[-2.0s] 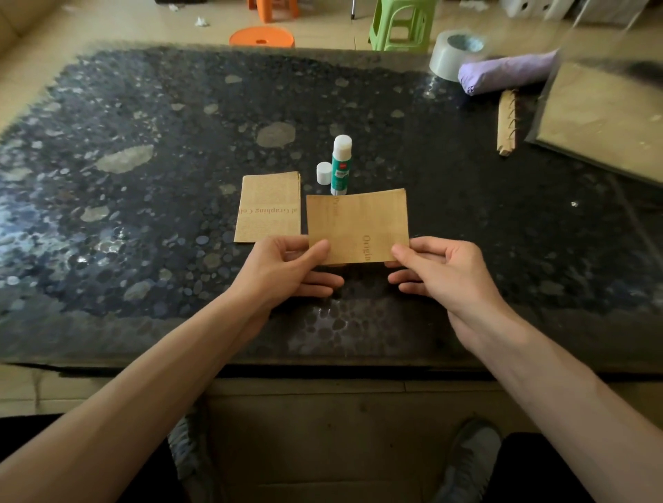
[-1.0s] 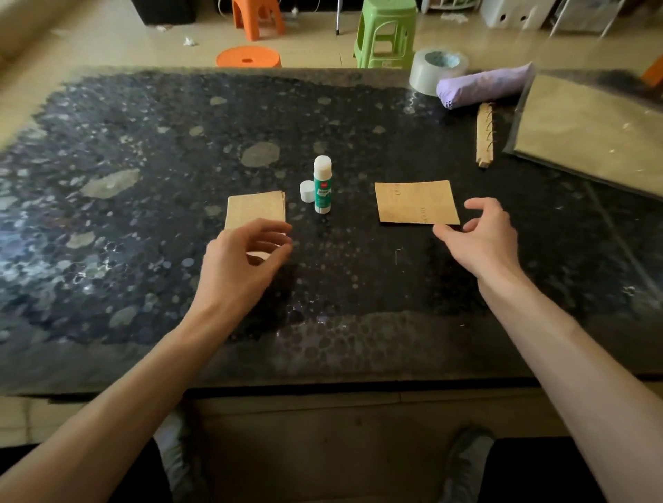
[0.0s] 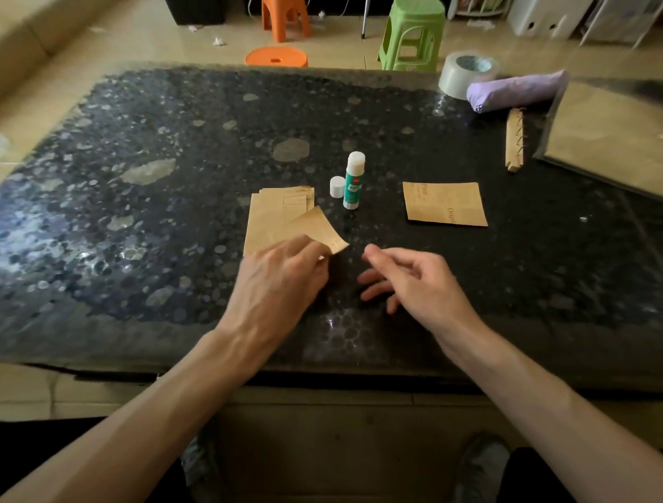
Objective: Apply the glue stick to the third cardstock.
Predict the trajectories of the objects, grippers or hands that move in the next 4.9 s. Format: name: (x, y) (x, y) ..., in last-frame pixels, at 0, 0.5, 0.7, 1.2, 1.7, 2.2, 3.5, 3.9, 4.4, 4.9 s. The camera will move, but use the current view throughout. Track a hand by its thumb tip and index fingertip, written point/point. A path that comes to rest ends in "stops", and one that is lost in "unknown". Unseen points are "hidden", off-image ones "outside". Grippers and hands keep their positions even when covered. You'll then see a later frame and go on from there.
brown cardstock printed 'Graphing': (314, 230) (366, 276) (382, 283) (384, 286) (383, 283) (389, 283) (370, 300) stops
green and white glue stick: (353, 181) (353, 181) (353, 181) (353, 181) (353, 181) (376, 188) (349, 259) stops
left hand: (322, 257)/(324, 250) (360, 273)/(372, 252) (349, 285)/(352, 262) (347, 297)/(349, 263) (347, 297)/(350, 263) (352, 298)/(349, 262) (357, 294)/(339, 257) stops
right hand: (371, 248)/(365, 256) (391, 264)/(384, 248) (405, 256)/(394, 244) (397, 260)/(397, 236) (345, 195)/(370, 173) (363, 189)/(372, 190) (340, 271)/(345, 249) (343, 274)/(345, 250) (335, 277)/(351, 255) (336, 276)/(348, 252)

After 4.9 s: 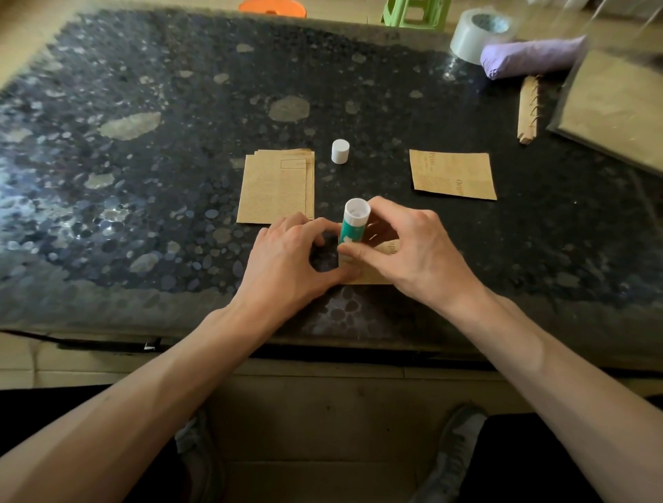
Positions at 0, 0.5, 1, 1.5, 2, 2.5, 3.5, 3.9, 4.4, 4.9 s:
brown cardstock printed 'Graphing': (374, 275) (370, 269) (368, 266) (368, 264) (369, 262) (378, 257) (366, 266) (366, 263) (369, 261) (370, 271)
green and white glue stick: (352, 227) (353, 219) (350, 212) (350, 205) (352, 199) (374, 194) (353, 218) (351, 209) (351, 199) (351, 225)
right hand: (339, 245)/(352, 221) (347, 235)/(350, 210) (342, 228)/(351, 207) (340, 220)/(350, 198) (342, 213)/(354, 192) (362, 206)/(365, 187) (347, 237)/(349, 211) (348, 225)/(351, 203) (349, 212)/(351, 191) (340, 247)/(350, 225)

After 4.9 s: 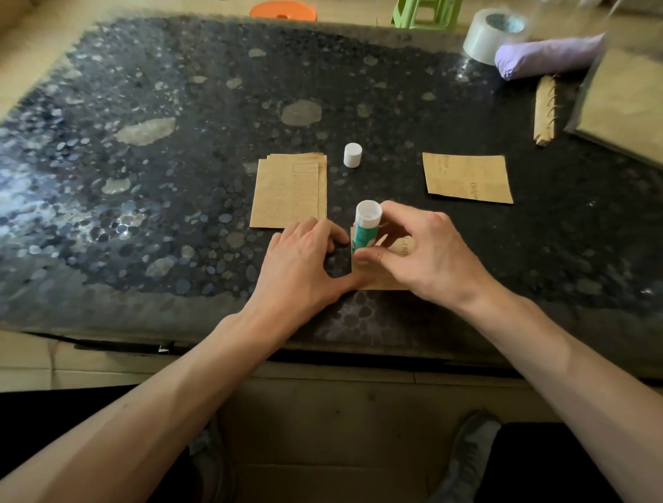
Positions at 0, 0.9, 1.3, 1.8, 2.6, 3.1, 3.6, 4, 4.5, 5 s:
brown cardstock printed 'Graphing': (383, 277) (383, 268) (387, 261) (386, 264) (385, 266) (385, 263) (389, 263) (390, 264) (394, 260) (398, 260)
green and white glue stick: (365, 230) (365, 209) (379, 193) (372, 207) (361, 204) (371, 205) (378, 207) (383, 205) (393, 207) (408, 209)
left hand: (372, 273)/(346, 240) (372, 276)/(346, 240) (372, 276)/(345, 240) (373, 276)/(352, 232) (373, 275)/(347, 230) (372, 276)/(346, 232) (373, 275)/(357, 232) stops
right hand: (354, 252)/(363, 230) (359, 225)/(363, 201) (370, 210)/(375, 184) (366, 226)/(369, 193) (350, 224)/(364, 194) (368, 225)/(365, 195) (375, 226)/(376, 194) (371, 227)/(382, 196) (385, 228)/(390, 198) (398, 229)/(408, 201)

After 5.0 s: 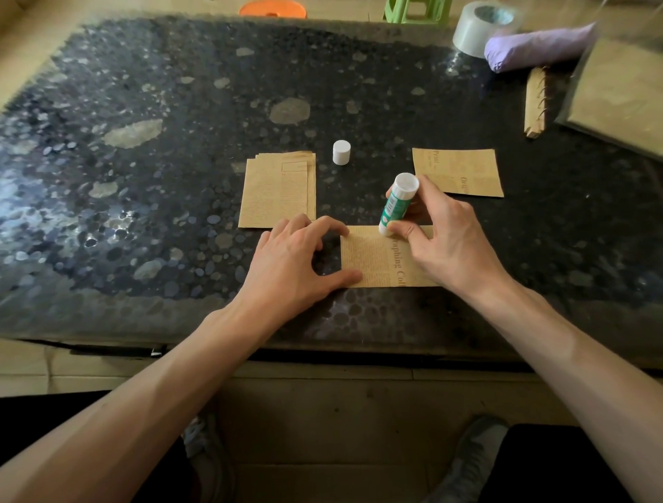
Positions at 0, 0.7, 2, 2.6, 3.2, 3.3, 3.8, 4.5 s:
green and white glue stick: (397, 204) (420, 204) (481, 180) (369, 203) (376, 207) (380, 206) (400, 207) (427, 207)
right hand: (388, 225)/(397, 196) (410, 224)/(420, 190) (458, 185)/(474, 168) (361, 219)/(361, 188) (367, 222)/(369, 194) (369, 222)/(373, 194) (388, 223)/(395, 198) (413, 223)/(424, 198)

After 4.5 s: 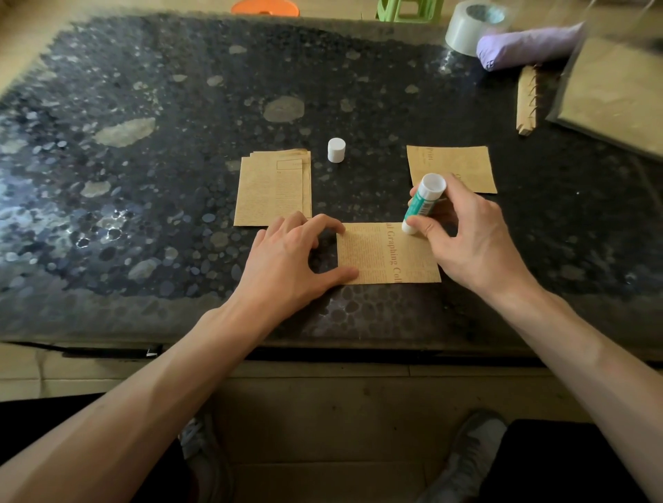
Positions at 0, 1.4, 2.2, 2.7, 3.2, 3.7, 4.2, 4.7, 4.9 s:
green and white glue stick: (422, 203) (376, 200) (363, 207) (366, 212) (394, 210) (415, 209) (431, 209) (464, 184) (422, 190)
right hand: (408, 220)/(419, 194) (365, 217)/(365, 179) (360, 220)/(352, 194) (355, 227)/(362, 202) (383, 224)/(392, 204) (404, 222)/(414, 200) (419, 224)/(429, 200) (445, 192)/(458, 176) (407, 201)/(413, 176)

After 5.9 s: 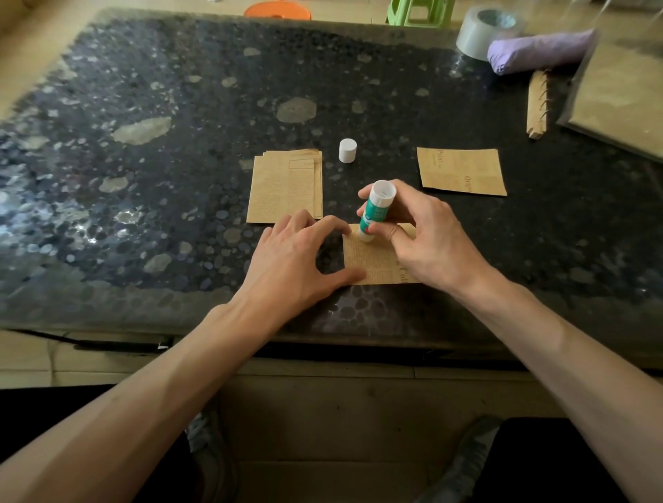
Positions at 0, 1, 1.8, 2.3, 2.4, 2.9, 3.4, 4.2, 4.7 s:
green and white glue stick: (376, 211) (388, 213) (416, 213) (434, 215) (439, 215) (476, 197) (377, 216) (371, 219) (381, 218)
right hand: (370, 226)/(363, 194) (380, 228)/(385, 207) (405, 227)/(412, 208) (422, 230)/(428, 207) (427, 232)/(433, 209) (456, 214)/(466, 193) (366, 233)/(376, 201) (361, 233)/(364, 206) (370, 234)/(375, 208)

